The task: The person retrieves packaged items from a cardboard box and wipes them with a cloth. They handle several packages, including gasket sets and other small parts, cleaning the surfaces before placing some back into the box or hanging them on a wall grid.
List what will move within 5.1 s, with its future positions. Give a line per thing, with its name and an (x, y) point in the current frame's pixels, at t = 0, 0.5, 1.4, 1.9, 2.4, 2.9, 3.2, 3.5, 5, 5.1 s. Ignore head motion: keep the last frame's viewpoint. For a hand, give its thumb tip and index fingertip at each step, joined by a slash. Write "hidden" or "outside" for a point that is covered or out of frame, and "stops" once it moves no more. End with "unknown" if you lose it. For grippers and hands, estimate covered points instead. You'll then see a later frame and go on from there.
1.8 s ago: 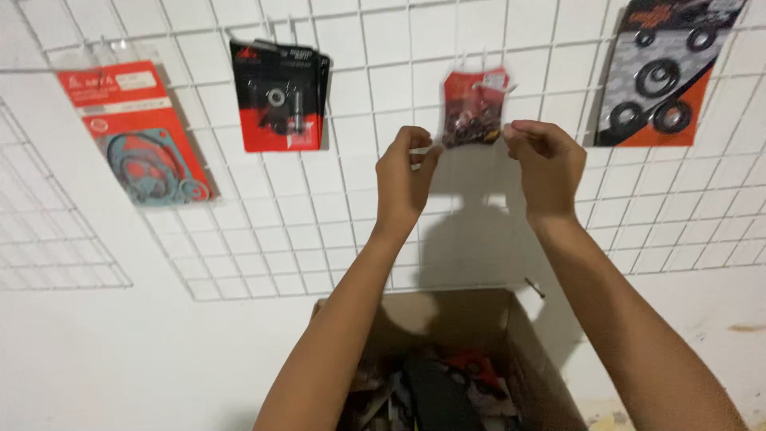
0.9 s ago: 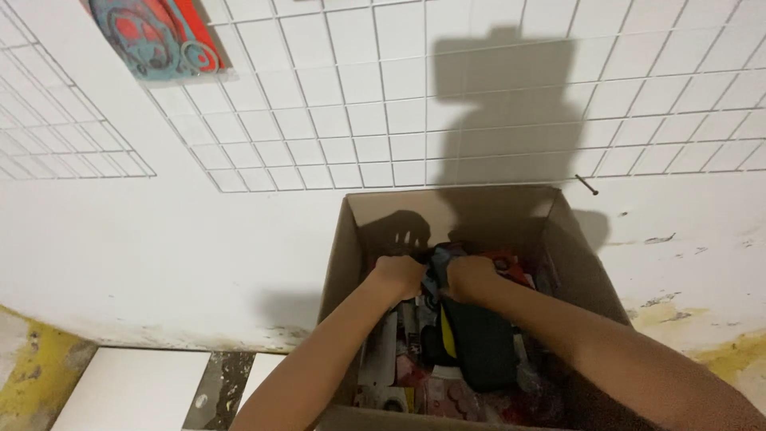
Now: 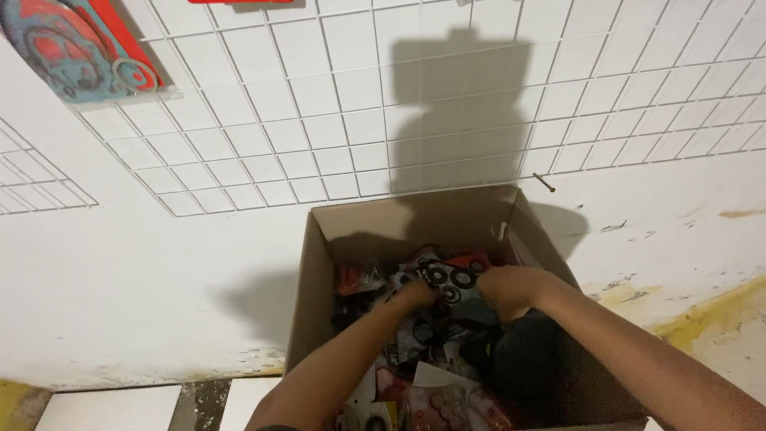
black and orange oil seal pack: (448, 285) (431, 252) (407, 263) (423, 263) (419, 260) (418, 257) (407, 244) (413, 247) (400, 223) (401, 223)
dark green and yellow cloth: (515, 350) (506, 338) (425, 408) (459, 358) (439, 368) (448, 390) (437, 372) (446, 387) (428, 407) (427, 406)
left hand: (424, 299)/(422, 296) (407, 251)/(399, 235) (392, 208)/(398, 221) (409, 225)/(422, 209) (391, 217)/(403, 201) (388, 215)/(394, 196) (372, 209)/(382, 192) (381, 210)/(392, 195) (368, 213)/(369, 190) (372, 215)/(370, 189)
right hand: (509, 314)/(507, 312) (501, 268)/(503, 281) (424, 237)/(439, 222) (456, 206)/(476, 183) (447, 210)/(461, 192) (458, 198)/(466, 198) (441, 212)/(447, 208) (455, 204)/(457, 199) (429, 235)/(443, 221) (434, 228)/(446, 220)

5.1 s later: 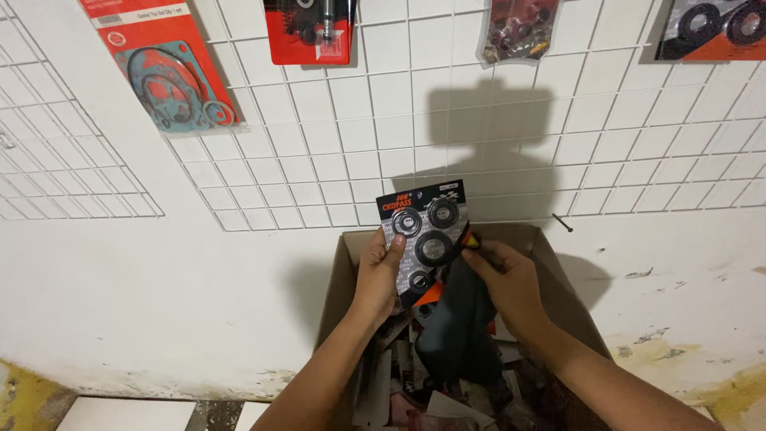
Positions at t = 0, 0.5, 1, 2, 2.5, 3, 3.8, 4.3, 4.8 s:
black and orange oil seal pack: (430, 244) (416, 222) (430, 218) (444, 230) (446, 237) (441, 234) (463, 234) (468, 241) (478, 233)
dark green and yellow cloth: (460, 326) (452, 311) (465, 314) (468, 290) (486, 311) (472, 316) (487, 327) (488, 316) (486, 321)
left hand: (404, 236)/(403, 214) (389, 224)/(383, 204) (419, 239)/(405, 224) (435, 258)/(422, 222) (439, 264)/(428, 224) (433, 256)/(421, 220) (440, 273)/(443, 230) (450, 272)/(458, 242) (438, 273)/(455, 243)
right hand: (459, 252)/(469, 247) (469, 246)/(475, 251) (471, 247)/(481, 243) (469, 252)/(450, 247) (470, 239)/(451, 232) (466, 255)/(454, 253) (462, 254)/(442, 248) (477, 241)/(454, 225) (470, 241)/(443, 227)

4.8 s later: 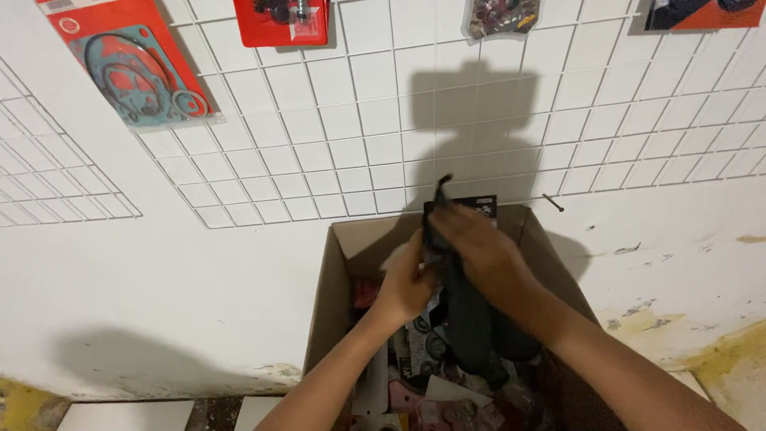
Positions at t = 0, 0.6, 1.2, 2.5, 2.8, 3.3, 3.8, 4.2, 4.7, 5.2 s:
black and orange oil seal pack: (464, 221) (472, 218) (437, 240) (432, 228) (429, 227) (414, 214) (416, 212) (422, 218) (438, 223) (423, 206)
dark green and yellow cloth: (475, 311) (462, 297) (480, 304) (503, 304) (479, 284) (462, 295) (453, 292) (452, 305) (476, 285) (509, 279)
left hand: (425, 264)/(441, 232) (435, 265)/(435, 229) (417, 248)/(414, 203) (416, 241)/(399, 203) (411, 237)/(397, 204) (404, 245)/(379, 228) (410, 226)/(402, 226) (423, 247)/(405, 231) (383, 232)/(389, 218) (375, 238)/(374, 225)
right hand: (456, 230)/(428, 217) (457, 231)/(430, 204) (470, 222)/(477, 208) (459, 228)/(468, 226) (462, 216)/(472, 224) (479, 224)/(480, 225) (467, 216)/(473, 220) (469, 232)/(472, 233) (497, 232)/(499, 227) (454, 252)/(425, 239)

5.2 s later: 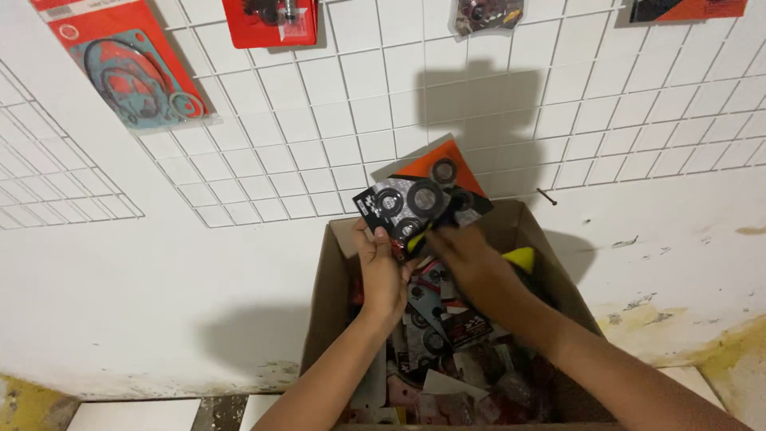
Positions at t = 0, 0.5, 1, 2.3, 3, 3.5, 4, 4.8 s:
black and orange oil seal pack: (424, 199) (420, 196) (424, 208) (423, 222) (412, 228) (417, 239) (439, 211) (426, 214)
dark green and yellow cloth: (509, 271) (466, 274) (474, 276) (497, 257) (507, 290) (449, 292) (423, 279) (440, 291)
left hand: (376, 231)/(375, 219) (379, 223)/(378, 209) (386, 229)/(388, 215) (376, 213)/(387, 203) (380, 235)/(385, 212) (411, 271)/(425, 219) (413, 262)/(421, 235) (405, 214)/(417, 204)
right hand: (454, 244)/(425, 232) (466, 229)/(450, 217) (472, 222)/(457, 201) (484, 212)/(486, 193) (493, 248)/(473, 230) (432, 216)/(405, 193) (416, 226)/(390, 209) (437, 231)/(427, 212)

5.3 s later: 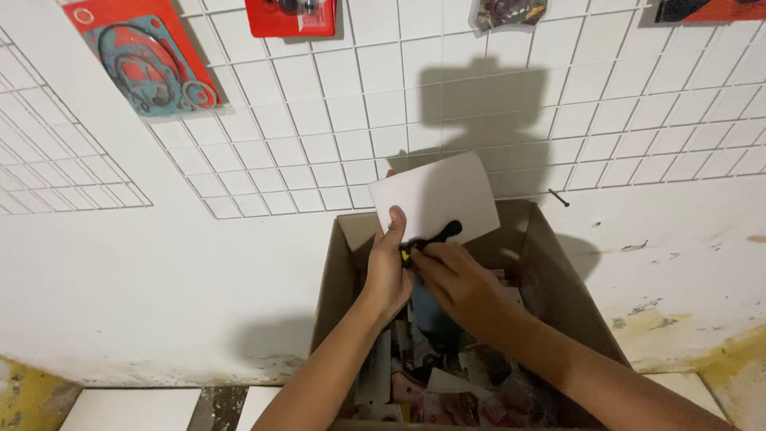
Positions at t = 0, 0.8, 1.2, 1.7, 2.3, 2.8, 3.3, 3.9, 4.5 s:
black and orange oil seal pack: (436, 206) (431, 212) (434, 227) (469, 222) (420, 218) (439, 232) (436, 247) (440, 230) (437, 235)
dark green and yellow cloth: (437, 305) (442, 316) (459, 291) (442, 292) (443, 305) (476, 266) (474, 283) (461, 310) (482, 336)
left hand: (394, 202)/(401, 211) (392, 214)/(415, 216) (400, 218)/(413, 215) (416, 220)/(413, 216) (384, 217)/(412, 204) (421, 220)/(413, 195) (419, 226)/(427, 204) (405, 220)/(420, 199) (396, 217)/(406, 202)
right hand: (421, 274)/(406, 252) (444, 262)/(434, 243) (455, 228)/(439, 213) (437, 231)/(416, 209) (440, 273)/(421, 240) (485, 211)/(503, 193) (468, 209)/(446, 187) (445, 267)/(425, 241) (472, 301)/(446, 280)

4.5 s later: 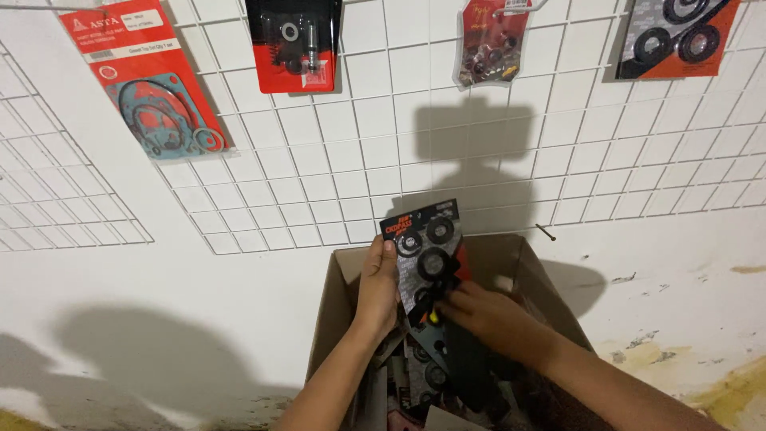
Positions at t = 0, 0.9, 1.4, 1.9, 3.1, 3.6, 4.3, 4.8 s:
black and orange oil seal pack: (429, 260) (536, 202) (700, 77) outside (680, 10) (657, 17) hidden hidden
dark green and yellow cloth: (469, 353) (486, 365) hidden hidden hidden hidden (469, 380) (492, 317)
left hand: (390, 244)/(399, 230) (486, 185)/(497, 166) (650, 56)/(635, 60) outside outside (618, 34)/(596, 37) (400, 330)/(396, 335) (403, 376)/(406, 367)
right hand: (464, 324)/(438, 304) (586, 198)/(585, 184) outside outside (727, 0)/outside (699, 32)/(714, 14) (460, 387)/(485, 367) (479, 286)/(473, 267)

